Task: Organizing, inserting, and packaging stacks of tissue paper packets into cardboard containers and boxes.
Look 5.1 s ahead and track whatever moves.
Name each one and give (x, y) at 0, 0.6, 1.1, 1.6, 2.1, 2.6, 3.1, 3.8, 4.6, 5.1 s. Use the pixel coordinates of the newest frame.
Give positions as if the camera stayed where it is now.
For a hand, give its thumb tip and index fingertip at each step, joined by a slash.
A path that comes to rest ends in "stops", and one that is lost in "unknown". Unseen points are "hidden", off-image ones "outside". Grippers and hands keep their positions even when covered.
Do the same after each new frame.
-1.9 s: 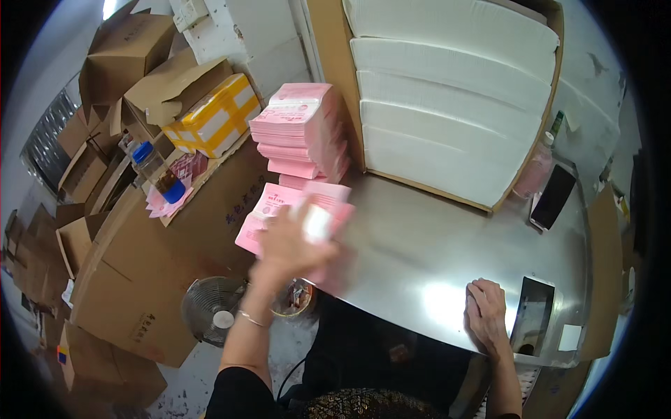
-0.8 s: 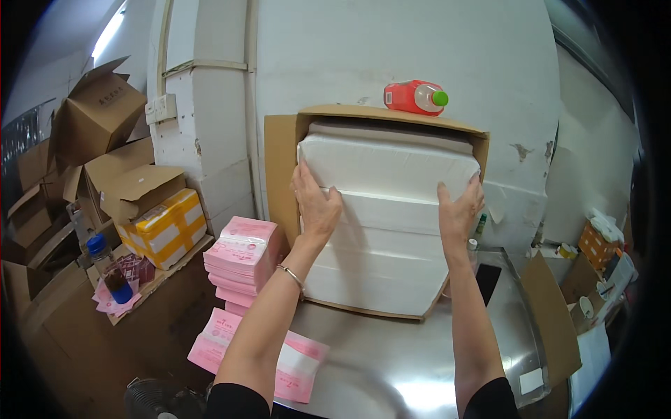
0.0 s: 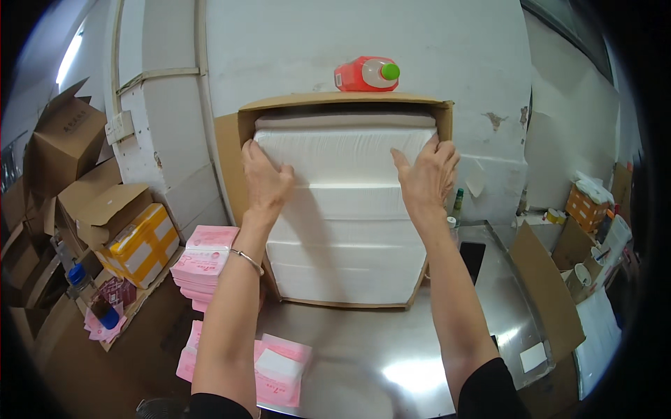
long white tissue stack: (344, 155) (344, 157) (400, 286) (418, 323) (417, 329) (421, 330) (402, 331) (407, 338) (503, 287) (515, 275)
short white tissue stack: hidden hidden hidden hidden hidden (535, 315) (535, 315) (535, 315) (535, 344) (531, 336)
short white tissue stack: hidden hidden hidden hidden hidden hidden (512, 303) (512, 307) (530, 321) (532, 312)
short white tissue stack: hidden hidden hidden hidden hidden hidden hidden (485, 299) (513, 307) (520, 295)
left hand: (280, 164)/(253, 141) (294, 161)/(261, 134) (343, 313)/(309, 286) (369, 334)/(348, 303) (358, 359)/(344, 335) (377, 337)/(360, 308) (385, 329)/(354, 308) (398, 350)/(383, 305) (498, 284)/(484, 283) (456, 375)/(456, 366)
right hand: (397, 155)/(435, 141) (394, 162)/(416, 134) (451, 298)/(476, 271) (458, 319)/(469, 298) (459, 345)/(473, 330) (442, 356)/(455, 330) (481, 340)/(483, 316) (465, 334)/(466, 316) (546, 359)/(536, 352) (495, 385)/(508, 373)

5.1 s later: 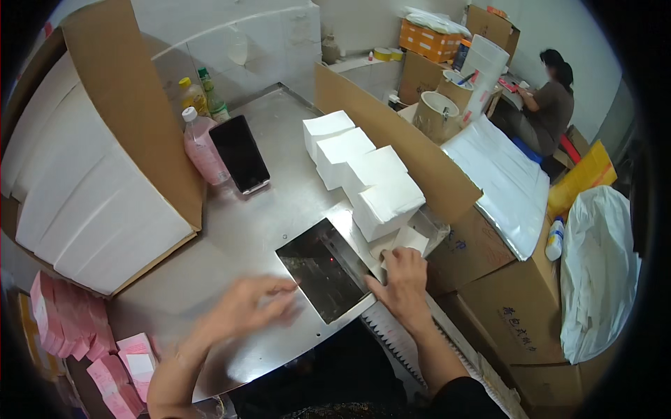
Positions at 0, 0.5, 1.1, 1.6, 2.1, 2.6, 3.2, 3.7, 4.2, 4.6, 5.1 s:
thin white tissue pile: (409, 243) (388, 272) hidden hidden hidden hidden hidden hidden hidden hidden hidden
pink tissue wrapper: (141, 362) (139, 358) (157, 347) (156, 346) (252, 326) (262, 326) (330, 256) (352, 264) hidden hidden hidden
pink tissue wrapper: hidden hidden hidden hidden hidden hidden hidden hidden (158, 348) (223, 327) (252, 321)
left hand: (290, 301)/(292, 283) (160, 358)/(140, 346) (165, 344)/(150, 335) (165, 345)/(153, 346) (276, 321)/(256, 319) (271, 351)/(255, 323) (239, 359)/(236, 349) (158, 355)/(141, 341) (166, 356)/(159, 355) (233, 344)/(229, 341) (264, 329)/(260, 328)
right hand: (376, 275)/(384, 256) (392, 240)/(400, 223) (383, 208)/(388, 206) (384, 210)/(389, 205) (376, 224)/(368, 202) (278, 341)/(261, 324) (336, 275)/(343, 274) (411, 252)/(411, 252) (384, 200)/(391, 199) (383, 205)/(393, 207) (383, 206)/(392, 206)

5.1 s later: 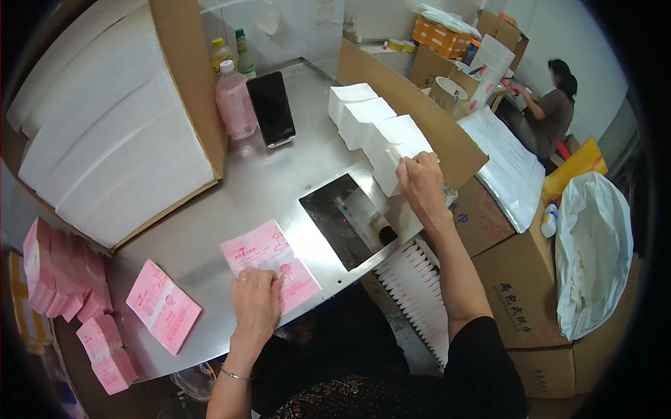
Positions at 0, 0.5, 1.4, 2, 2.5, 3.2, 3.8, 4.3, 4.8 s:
pink tissue wrapper: (269, 268) (308, 270) (297, 257) (293, 229) (363, 220) hidden hidden hidden hidden
pink tissue wrapper: hidden hidden hidden hidden (161, 303) (282, 267) (279, 258) (297, 252) (297, 228)
left hand: (279, 280)/(275, 279) (308, 294)/(301, 278) (312, 281)/(288, 264) (312, 291)/(299, 247) (159, 335)/(152, 327) (276, 294)/(281, 275) (300, 291)/(286, 258) (308, 288)/(285, 269) (311, 296)/(299, 251)
right hand: (399, 166)/(406, 168) (364, 208)/(360, 188) (403, 165)/(405, 168) (296, 247)/(290, 234) (396, 171)/(401, 165) (410, 169)/(410, 157) (316, 273)/(309, 261) (405, 171)/(406, 163) (291, 252)/(288, 234)

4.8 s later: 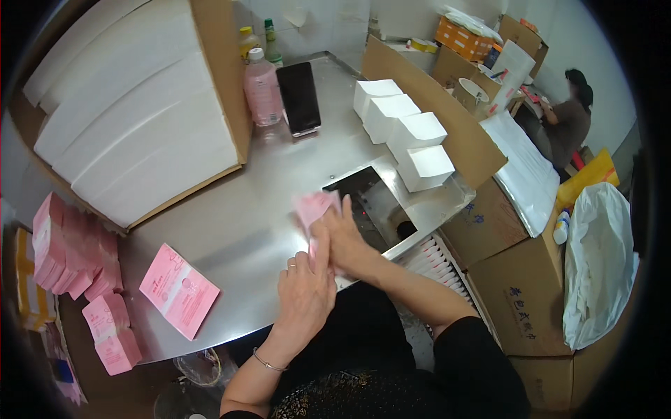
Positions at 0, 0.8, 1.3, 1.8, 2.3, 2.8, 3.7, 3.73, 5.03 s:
pink tissue wrapper: (319, 218) (391, 219) hidden hidden hidden hidden hidden hidden hidden
pink tissue wrapper: hidden (252, 256) (312, 237) (311, 249) (322, 238) (381, 213) hidden hidden hidden
pink tissue wrapper: hidden hidden hidden hidden hidden (182, 287) (296, 242) (300, 243) (362, 214)
left hand: (329, 285)/(322, 239) (256, 298)/(256, 273) (325, 276)/(308, 238) (329, 273)/(309, 252) (337, 285)/(326, 240) (187, 318)/(180, 303) (323, 277)/(308, 242) (319, 276)/(307, 244) (263, 311)/(260, 300)
right hand: (312, 240)/(310, 222) (431, 171)/(431, 160) (308, 261)/(310, 258) (421, 175)/(423, 168) (325, 261)/(321, 248) (401, 187)/(405, 179) (322, 261)/(322, 255) (339, 246)/(339, 238) (377, 220)/(378, 222)

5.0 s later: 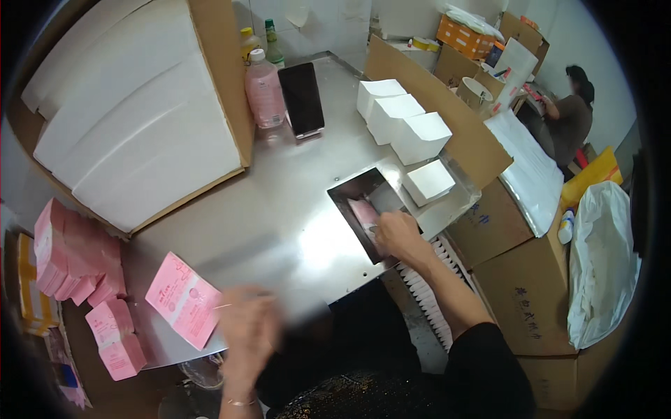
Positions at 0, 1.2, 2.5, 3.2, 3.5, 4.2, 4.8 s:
pink tissue wrapper: hidden (305, 247) (356, 218) (396, 222) hidden hidden hidden
pink tissue wrapper: hidden hidden hidden (313, 258) (319, 247) (325, 250) (326, 245)
left hand: (265, 317)/(262, 306) (320, 278)/(306, 247) (302, 304)/(301, 279) (303, 298)/(313, 266) (329, 291)/(309, 253) (348, 277)/(314, 255) (340, 273)/(312, 258)
right hand: (381, 220)/(381, 222) (337, 261)/(334, 246) (354, 218)/(355, 217) (430, 191)/(426, 175) (327, 289)/(319, 273) (422, 192)/(426, 195) (425, 193)/(426, 193)

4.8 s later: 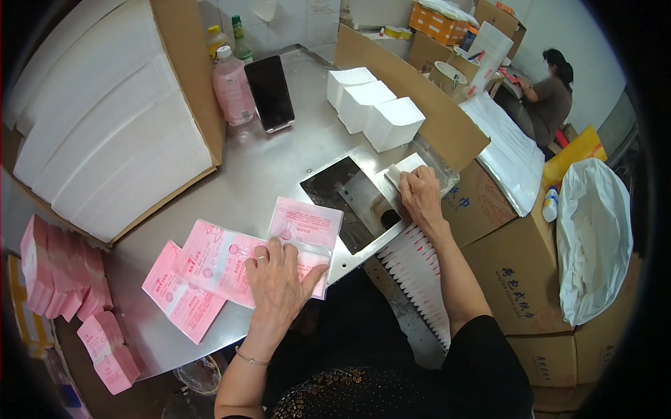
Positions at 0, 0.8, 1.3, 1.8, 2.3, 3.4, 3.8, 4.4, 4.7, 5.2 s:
short white tissue stack: (406, 171) (406, 171) (409, 172) (413, 94) hidden hidden hidden hidden hidden hidden
short white tissue stack: (394, 124) (394, 124) (394, 124) (394, 124) (394, 124) (394, 124) (394, 124) (398, 146) (398, 154) (397, 157)
pink tissue wrapper: (304, 239) (296, 210) (363, 202) (363, 202) hidden hidden hidden hidden hidden hidden
pink tissue wrapper: (222, 262) (222, 262) (255, 259) (263, 247) (260, 244) (298, 253) (292, 230) (284, 234) (280, 236) (281, 247)
left hand: (319, 265)/(290, 252) (304, 275)/(287, 235) (272, 282)/(264, 260) (279, 274)/(280, 267) (278, 272)/(279, 266) (310, 276)/(309, 269) (311, 277)/(284, 240) (305, 270)/(288, 251) (313, 280)/(280, 260) (298, 270)/(285, 263)
right hand: (401, 180)/(402, 180) (297, 233)/(293, 217) (386, 200)/(397, 188) (408, 112)/(410, 111) (386, 120)/(392, 124) (406, 181)/(403, 169) (295, 269)/(289, 255) (391, 162)/(398, 139) (398, 156)/(401, 152) (407, 157)/(407, 147)

